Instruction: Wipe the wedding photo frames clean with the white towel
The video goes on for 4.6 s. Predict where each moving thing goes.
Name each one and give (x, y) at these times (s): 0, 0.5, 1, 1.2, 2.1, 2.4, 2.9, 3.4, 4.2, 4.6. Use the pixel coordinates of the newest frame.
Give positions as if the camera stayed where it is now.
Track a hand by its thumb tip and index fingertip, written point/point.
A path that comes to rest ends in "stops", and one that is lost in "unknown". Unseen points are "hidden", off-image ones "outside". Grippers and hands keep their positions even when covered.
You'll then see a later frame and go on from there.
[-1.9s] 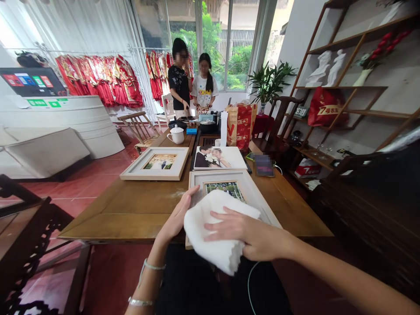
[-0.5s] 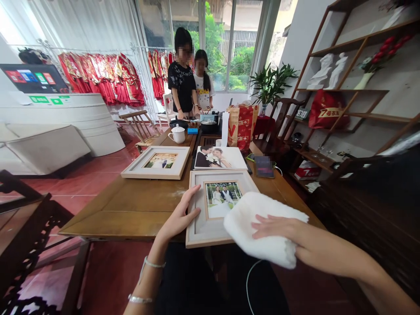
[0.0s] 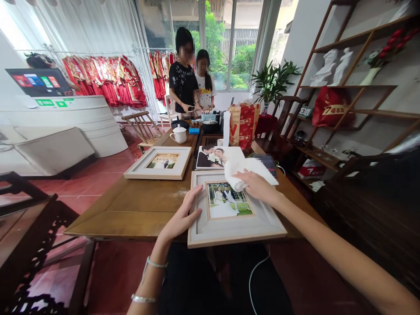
white towel: (247, 173) (235, 241) (258, 184) (243, 191) (246, 177) (210, 177) (253, 184) (240, 196) (267, 191) (264, 195)
light wooden frame with green garden wedding photo: (230, 203) (228, 202) (229, 203) (228, 202) (228, 203) (230, 204) (229, 199) (227, 198) (226, 197) (219, 200)
left hand: (201, 208)/(204, 187) (203, 207)/(202, 186) (203, 209)/(203, 187) (199, 202)/(203, 187) (200, 208)/(203, 187) (200, 209)/(206, 194) (201, 206)/(209, 199) (204, 196)/(207, 192) (197, 193)/(192, 184) (186, 194)/(183, 188)
right hand: (251, 187)/(231, 178) (268, 258)/(220, 258) (268, 201)/(246, 187) (248, 207)/(224, 194) (250, 191)/(230, 180) (218, 189)/(199, 182) (260, 197)/(235, 192) (245, 214)/(223, 207) (272, 210)/(266, 194) (275, 213)/(267, 198)

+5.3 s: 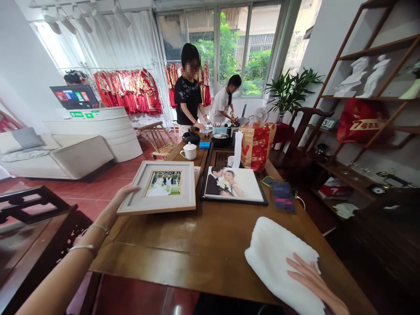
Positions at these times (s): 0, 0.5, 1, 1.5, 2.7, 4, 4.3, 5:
white towel: (285, 264) (285, 262) (285, 259) (285, 257) hidden (313, 261) (313, 259) (270, 212)
light wooden frame with green garden wedding photo: (163, 185) (171, 178) (173, 179) stops
white close-up wedding portrait board: (233, 185) (233, 185) (233, 185) (233, 185) (234, 185) (241, 248) (243, 246) (247, 246)
left hand: (144, 187)/(146, 183) (157, 171)/(158, 173) (159, 176)/(153, 179) (175, 167)/(176, 163) (228, 187)/(221, 185) (225, 255)/(212, 240) (220, 244)/(212, 224) (221, 248)/(225, 227)

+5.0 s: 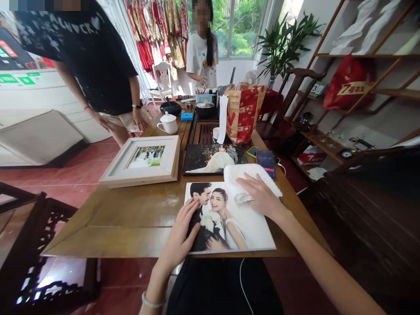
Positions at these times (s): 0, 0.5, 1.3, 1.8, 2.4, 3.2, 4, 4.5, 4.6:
white towel: (250, 182) (258, 246) (243, 248) (222, 198) (240, 186) (245, 191) (258, 200) (229, 232) (243, 241)
left hand: (199, 222)/(203, 202) (197, 218)/(202, 200) (197, 218)/(202, 200) (195, 216)/(200, 200) (191, 214)/(199, 200) (194, 216)/(196, 202) (193, 216)/(192, 215) stops
right hand: (254, 196)/(235, 182) (268, 275)/(233, 246) (242, 290)/(221, 254) (225, 221)/(207, 198) (236, 205)/(222, 186) (248, 211)/(227, 191) (272, 224)/(241, 204) (249, 262)/(210, 243) (265, 263)/(228, 248)

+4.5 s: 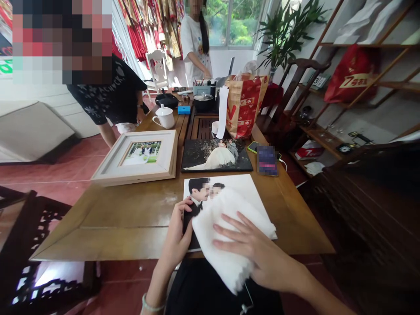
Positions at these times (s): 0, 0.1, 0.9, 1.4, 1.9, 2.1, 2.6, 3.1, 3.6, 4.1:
white towel: (231, 233) (246, 243) (264, 238) (231, 180) (250, 237) (265, 200) (230, 225) (240, 187) (230, 247) (230, 185)
left hand: (192, 216)/(192, 214) (192, 215)/(192, 214) (193, 215)/(193, 214) (193, 215)/(193, 213) (194, 212)/(199, 204) (195, 213)/(199, 205) (194, 213)/(195, 195) (194, 211)/(198, 195) (192, 211)/(197, 196) (199, 217)/(201, 201)
right hand: (253, 265)/(212, 245) (270, 265)/(231, 250) (272, 267)/(238, 238) (222, 200)/(211, 179) (265, 268)/(225, 239) (264, 220)/(239, 194) (241, 256)/(206, 230) (229, 205)/(220, 183) (252, 289)/(206, 261) (224, 200)/(209, 183)

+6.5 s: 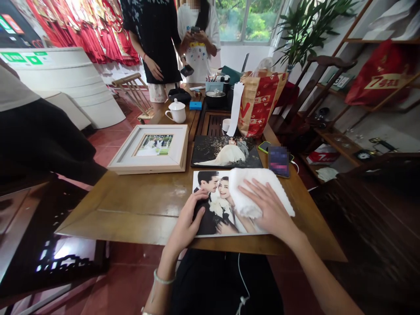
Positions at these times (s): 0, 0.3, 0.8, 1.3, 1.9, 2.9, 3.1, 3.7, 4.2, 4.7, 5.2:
white towel: (259, 192) (252, 179) (253, 218) (253, 203) (271, 203) (253, 184) (232, 177) (238, 176) (252, 201) (264, 199) (243, 202)
left hand: (204, 207)/(210, 199) (204, 206)/(210, 199) (204, 206)/(210, 198) (204, 205)/(211, 197) (203, 204)/(210, 196) (212, 213)/(212, 195) (212, 213)/(211, 194) (210, 212)/(209, 192) (208, 208)/(211, 192) (205, 208)/(211, 192) (203, 204)/(209, 192)
right hand: (248, 209)/(238, 188) (244, 195)/(232, 175) (254, 243)/(230, 218) (250, 221)/(233, 194) (262, 220)/(247, 195) (242, 201)/(233, 182) (227, 194)/(216, 176) (232, 192)/(220, 176) (251, 225)/(229, 199) (260, 224)/(238, 198) (235, 225)/(219, 198)

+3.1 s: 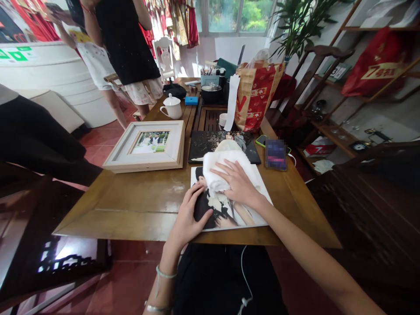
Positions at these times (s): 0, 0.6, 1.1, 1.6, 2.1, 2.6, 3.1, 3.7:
white towel: (230, 171) (236, 170) (250, 195) (262, 192) (241, 197) (246, 216) (252, 175) (249, 206)
left hand: (211, 209)/(209, 189) (209, 207)/(207, 188) (206, 204)/(209, 188) (204, 203)/(209, 187) (201, 200)/(208, 188) stops
right hand: (226, 188)/(213, 171) (230, 187)/(218, 171) (249, 219)/(227, 194) (258, 217)/(236, 193) (234, 219)/(218, 194) (256, 249)/(223, 223) (241, 189)/(233, 170) (253, 236)/(230, 212)

